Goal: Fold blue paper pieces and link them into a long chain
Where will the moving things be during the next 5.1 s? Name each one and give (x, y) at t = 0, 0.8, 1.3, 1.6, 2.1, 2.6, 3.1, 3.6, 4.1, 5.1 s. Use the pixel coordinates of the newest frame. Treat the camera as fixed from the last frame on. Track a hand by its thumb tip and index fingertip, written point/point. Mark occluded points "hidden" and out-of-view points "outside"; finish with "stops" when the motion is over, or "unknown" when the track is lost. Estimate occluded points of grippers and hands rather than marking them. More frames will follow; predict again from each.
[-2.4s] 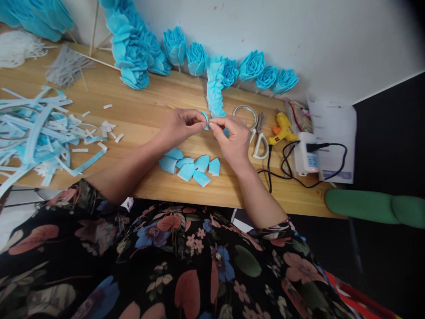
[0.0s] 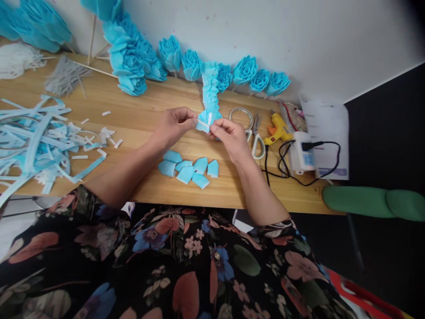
white tape backing strip: hidden hidden hidden hidden hidden (203, 123) (168, 85) (159, 98) (151, 111) (151, 111)
left hand: (198, 121)/(196, 124) (205, 129)/(201, 126) (205, 128)/(204, 127) (204, 128)/(203, 129) (205, 130)/(204, 130) (199, 122)/(198, 124) (163, 77)/(160, 90) (175, 111)/(177, 96) (204, 119)/(198, 126) (209, 134)/(200, 135)

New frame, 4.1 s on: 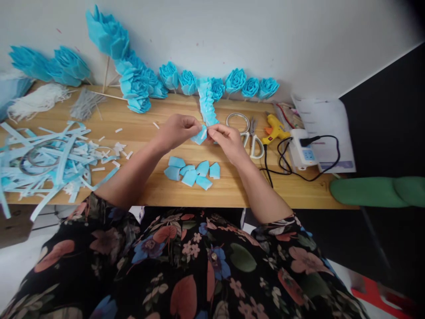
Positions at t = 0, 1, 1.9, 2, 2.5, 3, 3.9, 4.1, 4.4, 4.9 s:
blue paper petal with tape: (201, 136) (205, 131) (206, 133) (205, 133) (204, 133) (208, 129) (201, 128) stops
left hand: (202, 127)/(197, 134) (207, 139)/(200, 142) (206, 130)/(199, 136) (206, 130)/(198, 136) (204, 129)/(198, 135) (210, 137)/(204, 139) (206, 134)/(198, 137) stops

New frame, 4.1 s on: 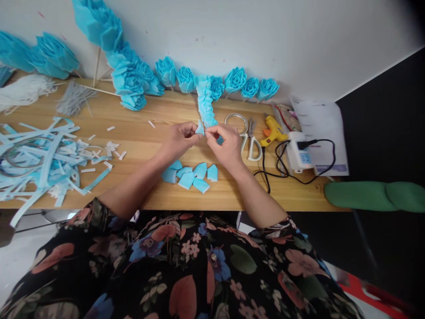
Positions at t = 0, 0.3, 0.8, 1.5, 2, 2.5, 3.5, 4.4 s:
blue paper petal with tape: (201, 128) (200, 129) (202, 128) outside (139, 135) (178, 138) (225, 155) (217, 145)
left hand: (205, 136)/(197, 138) (206, 136)/(197, 139) (204, 136)/(198, 137) (116, 106)/(122, 124) (147, 147)/(141, 152) (180, 149)/(171, 156) (205, 137)/(213, 138) (204, 139)/(211, 141)
right hand: (207, 132)/(205, 139) (205, 133)/(205, 139) (210, 130)/(209, 137) (144, 140)/(144, 146) (174, 130)/(167, 116) (198, 137)/(191, 132) (232, 154)/(230, 151) (224, 142)/(221, 144)

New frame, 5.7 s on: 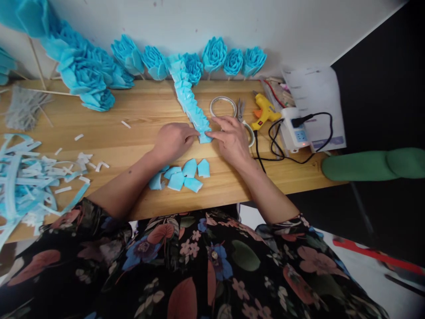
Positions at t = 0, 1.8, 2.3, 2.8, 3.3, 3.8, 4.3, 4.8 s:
blue paper petal with tape: (205, 137) (202, 148) stops
right hand: (215, 135)/(204, 134) (234, 123)/(223, 117) (234, 124)/(223, 119) (232, 125)/(220, 121) (231, 126)/(220, 123) (230, 127)/(220, 122) (231, 126)/(219, 122) (206, 177)/(197, 162)

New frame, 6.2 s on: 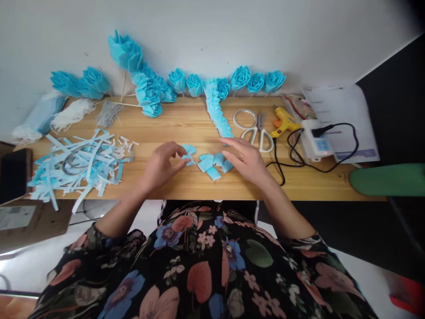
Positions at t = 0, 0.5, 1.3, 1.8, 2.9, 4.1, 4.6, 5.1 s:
blue paper petal with white back: (189, 150) (189, 150) (199, 118) (212, 116) (216, 119) (214, 123) stops
left hand: (186, 157)/(184, 156) (180, 147)/(179, 147) (200, 119)/(195, 121) (214, 118)/(208, 120) (203, 110)/(213, 115) (218, 129)/(218, 130) (219, 130)/(217, 129) (219, 130)/(215, 122)
right hand: (225, 153)/(217, 142) (225, 147)/(217, 138) (211, 128)/(204, 118) (217, 119)/(214, 120) (222, 118)/(224, 123) (224, 123)/(222, 122) (221, 121)/(219, 119) (221, 121)/(221, 114)

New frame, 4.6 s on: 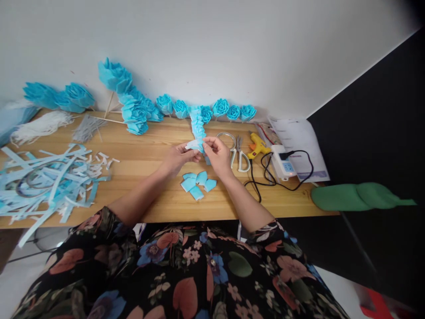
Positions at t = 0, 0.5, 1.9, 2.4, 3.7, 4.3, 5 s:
left hand: (201, 151)/(200, 149) (201, 151)/(198, 143) (197, 152)/(195, 138) (197, 152)/(195, 138) (201, 149)/(198, 153) (199, 148)/(194, 151) (202, 150)/(197, 154)
right hand: (203, 143)/(202, 140) (203, 143)/(203, 136) (198, 146)/(200, 145) (197, 148)/(199, 143) (199, 148)/(202, 139) (197, 147)/(197, 141) (199, 144)/(201, 153)

